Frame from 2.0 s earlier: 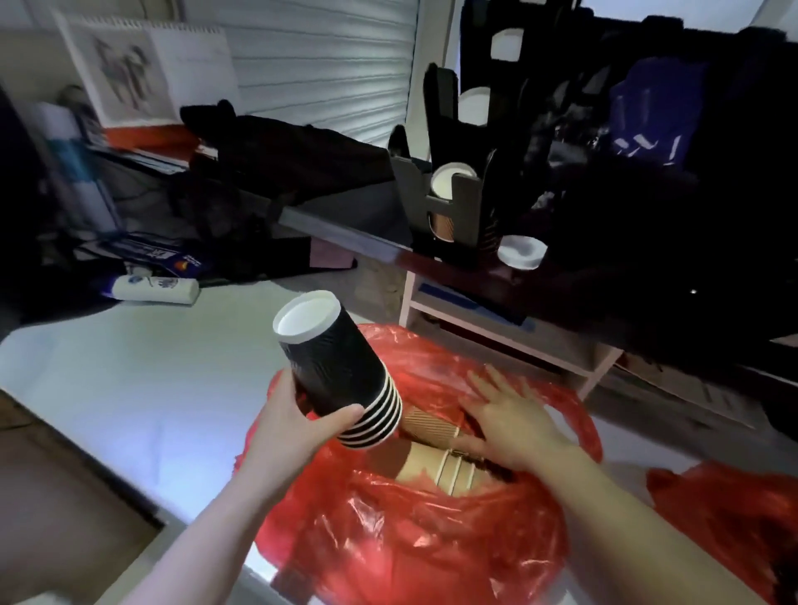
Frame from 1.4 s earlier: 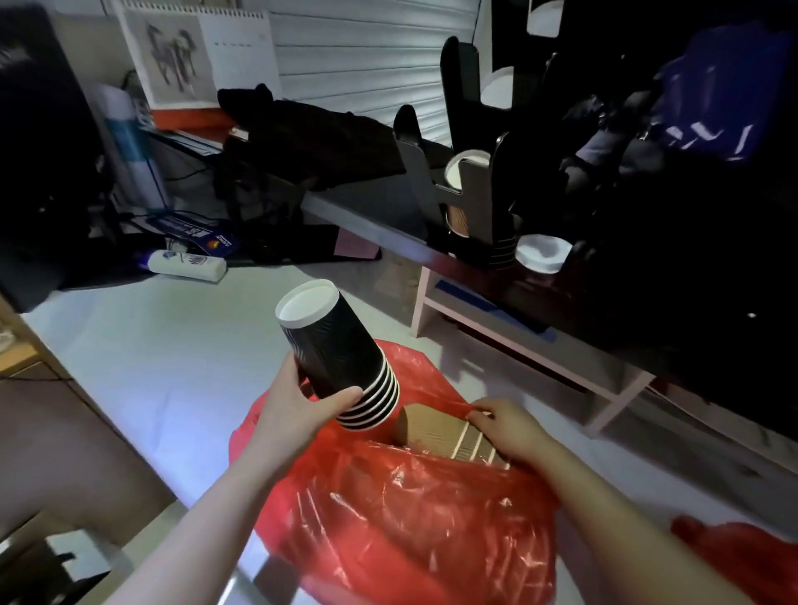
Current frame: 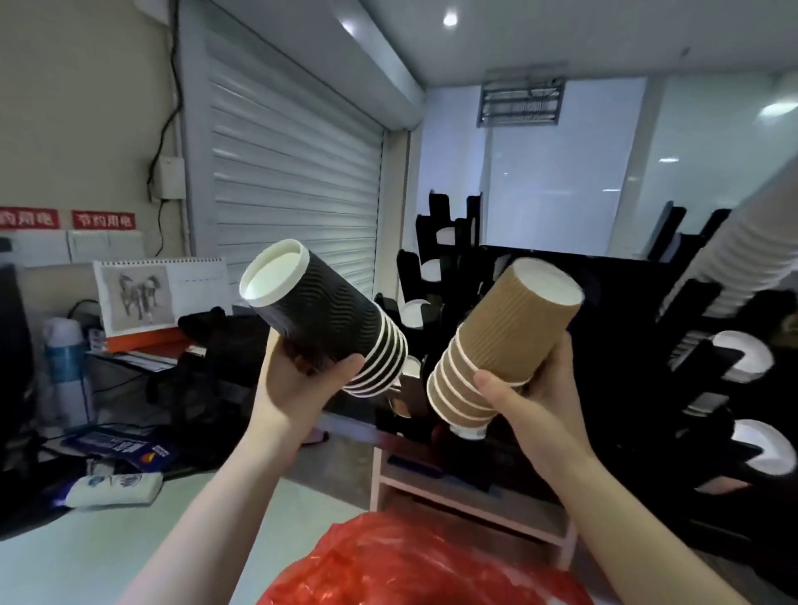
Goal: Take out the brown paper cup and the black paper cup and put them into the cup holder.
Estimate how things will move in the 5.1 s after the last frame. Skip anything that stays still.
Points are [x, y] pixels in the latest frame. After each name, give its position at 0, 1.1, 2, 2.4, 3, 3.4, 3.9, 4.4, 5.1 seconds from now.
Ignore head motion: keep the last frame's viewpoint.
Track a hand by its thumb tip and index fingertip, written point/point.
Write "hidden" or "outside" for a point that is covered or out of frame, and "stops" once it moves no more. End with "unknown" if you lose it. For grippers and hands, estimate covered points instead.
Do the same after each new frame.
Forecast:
stack of black paper cups: [327, 318] [278, 364] [295, 359] [296, 334] [401, 235] [424, 246] [413, 289] [421, 308] [420, 307]
stack of ribbed brown paper cups: [501, 343] [389, 334] [401, 358] [394, 355] stops
left hand: [359, 362]/[330, 320] [303, 396]/[270, 352] [320, 394]/[290, 350] [319, 373]/[289, 320] [400, 272]/[378, 209] [421, 307]/[409, 265] [422, 313]/[389, 268] [410, 348]/[409, 311] [403, 346]/[393, 290]
right hand: [469, 379]/[514, 321] [375, 358]/[404, 307] [390, 374]/[394, 334] [369, 332]/[373, 287] [395, 245]/[398, 165] [413, 241]/[438, 184] [412, 302]/[406, 245] [406, 306]/[418, 273] [411, 300]/[417, 268]

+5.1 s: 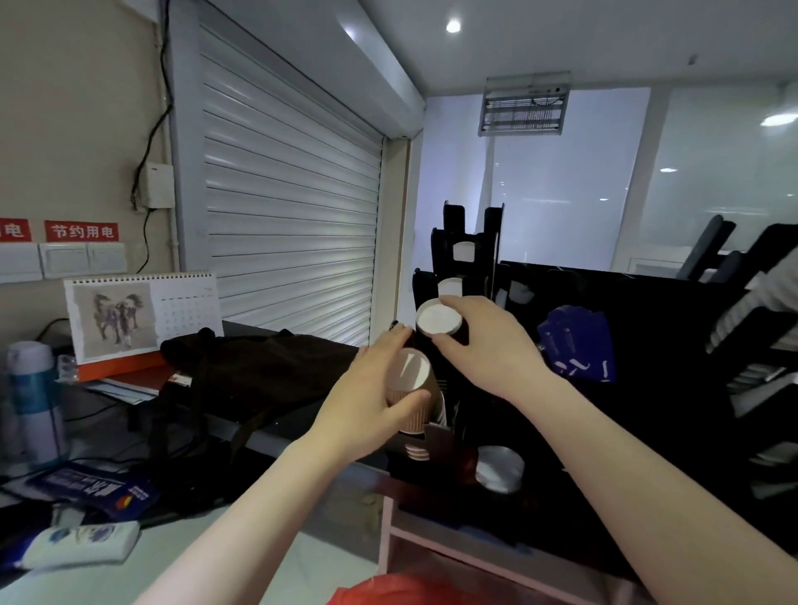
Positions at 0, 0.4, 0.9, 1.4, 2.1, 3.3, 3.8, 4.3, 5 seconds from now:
stack of smooth tan paper cups: hidden hidden outside outside outside [540, 452] [510, 189] [484, 164] [491, 187]
large red plastic bag: [399, 593] [399, 593] outside outside outside outside stops
left hand: [427, 390]/[413, 320] [449, 502]/[463, 436] outside outside outside [543, 599]/[529, 486] [445, 286]/[423, 198] [419, 234]/[405, 183] [470, 237]/[458, 205]
right hand: [435, 332]/[439, 292] [496, 511]/[486, 464] outside outside outside [605, 474]/[569, 410] [587, 159]/[631, 129] [539, 123]/[579, 124] [476, 149]/[542, 97]

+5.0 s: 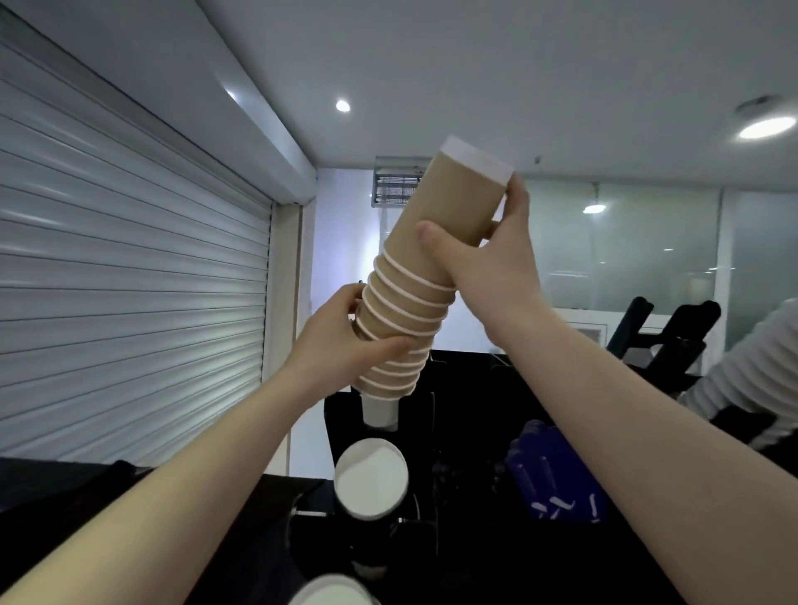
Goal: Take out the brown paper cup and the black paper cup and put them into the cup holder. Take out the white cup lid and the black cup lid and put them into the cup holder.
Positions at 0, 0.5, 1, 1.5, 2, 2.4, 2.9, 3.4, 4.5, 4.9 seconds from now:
stack of smooth tan paper cups: [421, 268] [387, 323] [374, 354] [363, 351] stops
left hand: [411, 344]/[386, 294] [387, 403]/[389, 327] [339, 368]/[342, 317] [582, 542]/[581, 396] outside unknown
right hand: [418, 224]/[493, 165] [368, 317]/[423, 242] [367, 397]/[396, 307] outside/[622, 539] outside unknown

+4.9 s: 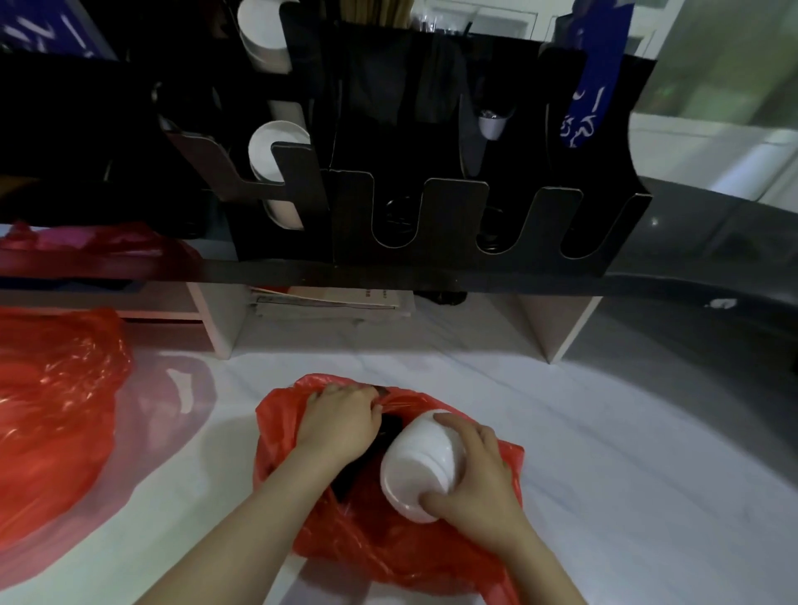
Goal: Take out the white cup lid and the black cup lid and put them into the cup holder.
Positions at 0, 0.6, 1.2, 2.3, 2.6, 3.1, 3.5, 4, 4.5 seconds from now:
stack of white cup lids: [421, 465] [372, 384] outside outside outside outside outside outside outside
small red plastic bag: [389, 493] [363, 520] [363, 520] hidden hidden hidden hidden hidden hidden
left hand: [376, 397]/[378, 394] [339, 414]/[342, 333] outside outside outside outside outside outside outside
right hand: [424, 504]/[432, 417] [365, 429]/[396, 339] outside outside outside outside outside/[20, 119] outside outside

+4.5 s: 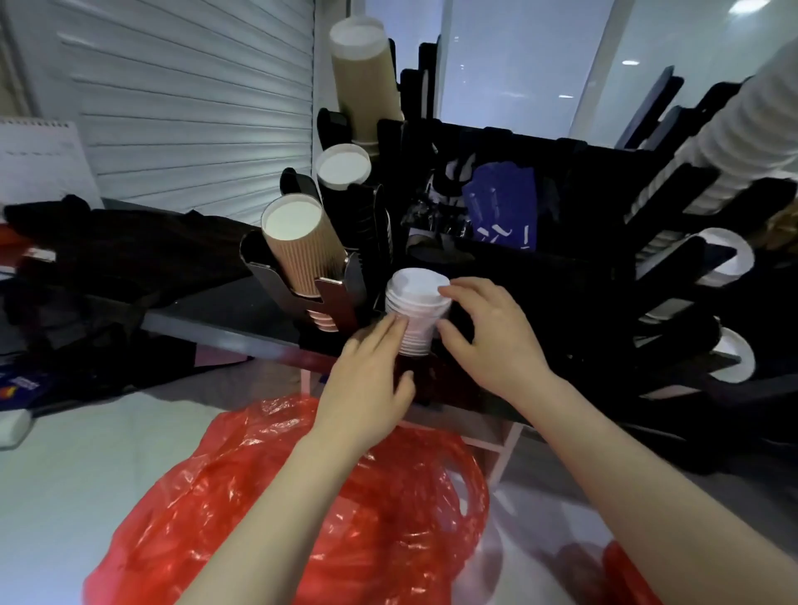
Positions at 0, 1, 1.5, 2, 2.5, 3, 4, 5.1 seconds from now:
stack of white cup lids: [416, 307] [450, 310] [450, 310] [450, 310] [450, 310] [450, 310] hidden hidden
left hand: [408, 370]/[404, 311] outside outside/[655, 602] outside/[662, 585] outside/[699, 604] outside/[749, 604] outside outside
right hand: [440, 322]/[441, 286] outside outside/[737, 588] [697, 603]/[697, 586] outside outside outside outside

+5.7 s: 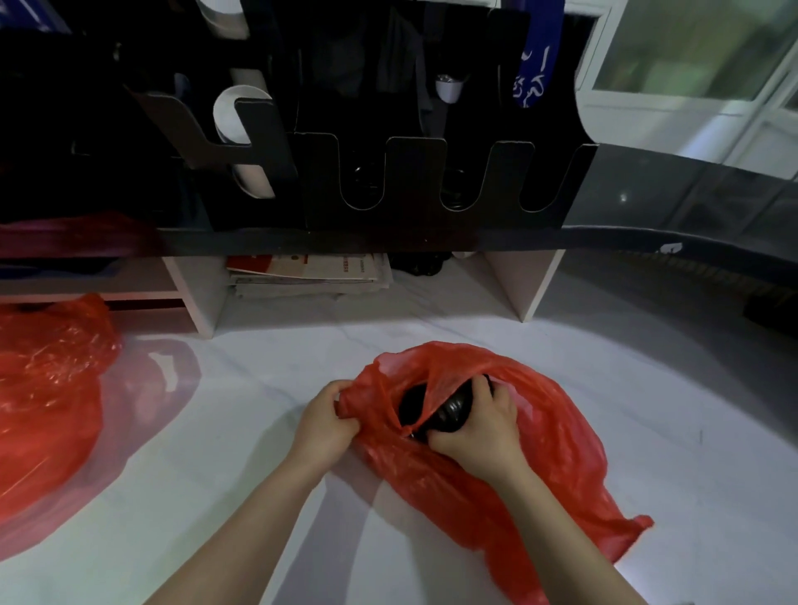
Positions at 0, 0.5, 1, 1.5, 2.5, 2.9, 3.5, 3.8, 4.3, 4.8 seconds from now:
stack of black cup lids: [443, 407] [485, 355] [502, 277] [495, 243] [625, 9] [590, 63] [569, 81] [543, 139] [545, 134] [548, 117]
small red plastic bag: [486, 449] [475, 434] [501, 302] stops
left hand: [353, 424]/[365, 390] [389, 381]/[379, 330] [426, 288]/[421, 254] [428, 253]/[425, 210] [547, 104]/[565, 54] [507, 127]/[530, 99] [529, 115]/[503, 116] [508, 105]/[485, 126] [477, 140]/[461, 103] [477, 140]/[463, 108]
right hand: [425, 437]/[460, 379] [504, 377]/[479, 334] [577, 273]/[517, 252] [558, 240]/[502, 234] [602, 38]/outside [581, 85]/[642, 6] [552, 109]/[583, 27] [528, 162]/[551, 101] [542, 140]/[544, 92] [556, 115]/[555, 78]

